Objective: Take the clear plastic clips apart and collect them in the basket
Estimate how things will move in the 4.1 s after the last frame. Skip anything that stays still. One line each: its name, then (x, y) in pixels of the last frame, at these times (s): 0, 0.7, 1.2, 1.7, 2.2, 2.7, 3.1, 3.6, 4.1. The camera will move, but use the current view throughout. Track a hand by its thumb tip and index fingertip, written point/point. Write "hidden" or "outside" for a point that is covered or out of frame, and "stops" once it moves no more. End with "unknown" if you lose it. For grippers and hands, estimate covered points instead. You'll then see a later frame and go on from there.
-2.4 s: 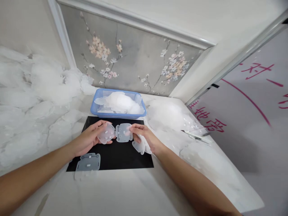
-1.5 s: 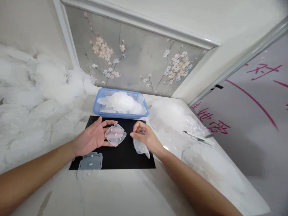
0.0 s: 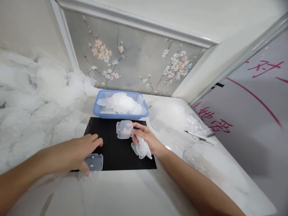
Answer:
bunch of clear plastic clips: (142, 148) (143, 144) (134, 146) (134, 146) (133, 146) (136, 148) (137, 147) stops
clear plastic clip: (93, 163) (114, 138) (116, 138) (115, 137) (115, 137) (119, 138) (118, 136) (117, 138) (112, 135)
left hand: (86, 167)/(100, 151) (114, 130)/(111, 133) (112, 129)/(114, 130) (113, 126)/(115, 129) (113, 126)/(114, 128) (113, 127)/(120, 132) (112, 127)/(118, 128) (113, 126)/(119, 130) (113, 127)/(114, 126)
right hand: (131, 130)/(128, 127) (135, 125)/(141, 136) (129, 141)/(121, 133) (125, 140)/(126, 138) (124, 140)/(129, 137) (126, 133)/(125, 132) (129, 133)/(125, 127) (127, 135)/(125, 130) (129, 132)/(129, 130)

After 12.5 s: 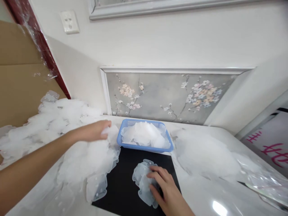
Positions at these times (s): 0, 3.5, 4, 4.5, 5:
clear plastic clip: hidden hidden hidden (124, 161) (137, 175)
left hand: (106, 136)/(110, 131) (102, 115)/(101, 113) (86, 134)/(79, 136) (124, 154)/(118, 157) (135, 164)/(128, 166)

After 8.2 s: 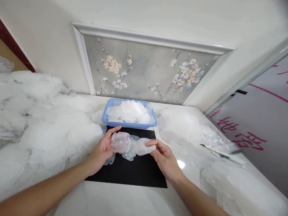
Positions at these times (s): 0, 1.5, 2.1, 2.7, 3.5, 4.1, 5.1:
clear plastic clip: (121, 143) (139, 156) hidden hidden hidden hidden hidden
bunch of clear plastic clips: hidden hidden (150, 154) (149, 163) (161, 169) (162, 168) (161, 170)
clear plastic clip: hidden hidden (128, 148) (129, 152) (140, 147) hidden hidden
clear plastic clip: hidden hidden hidden hidden (124, 146) (128, 148) (141, 150)
left hand: (116, 154)/(121, 127) (122, 157)/(131, 141) (122, 147)/(128, 141) (125, 143)/(129, 140) (121, 146)/(127, 141) (126, 144)/(126, 136) (126, 154)/(130, 148)
right hand: (150, 146)/(148, 147) (145, 149)/(145, 154) (151, 146)/(150, 144) (141, 159)/(134, 155) (149, 144)/(145, 143) (152, 146)/(163, 159) (151, 143)/(148, 144)

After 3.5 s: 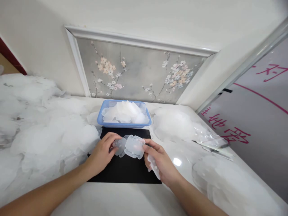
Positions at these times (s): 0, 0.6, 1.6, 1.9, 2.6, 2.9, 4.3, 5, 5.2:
bunch of clear plastic clips: (154, 166) (156, 165) (154, 167) (154, 167) (144, 164) (149, 169) (144, 198) (138, 180) (136, 181)
clear plastic clip: (120, 146) (123, 148) (136, 149) (136, 151) hidden hidden hidden hidden hidden
clear plastic clip: hidden (131, 142) (131, 142) (121, 147) (126, 150) (132, 153) (124, 184) hidden hidden
clear plastic clip: (103, 156) (103, 156) (103, 156) (103, 156) (103, 156) (103, 156) (96, 167) (119, 157) (117, 156)
left hand: (117, 146)/(122, 141) (121, 144)/(121, 136) (122, 154)/(126, 148) (119, 151)/(121, 142) (121, 147)/(121, 131) (107, 150)/(116, 139) (118, 141)/(116, 152) (128, 156)/(126, 151) (128, 158)/(122, 155)
right hand: (143, 143)/(139, 142) (146, 144)/(156, 157) (144, 142)/(143, 143) (143, 143)/(141, 144) (135, 159)/(127, 155) (139, 144)/(137, 146) (141, 160)/(131, 167) (130, 150)/(128, 149) (128, 151)/(127, 149)

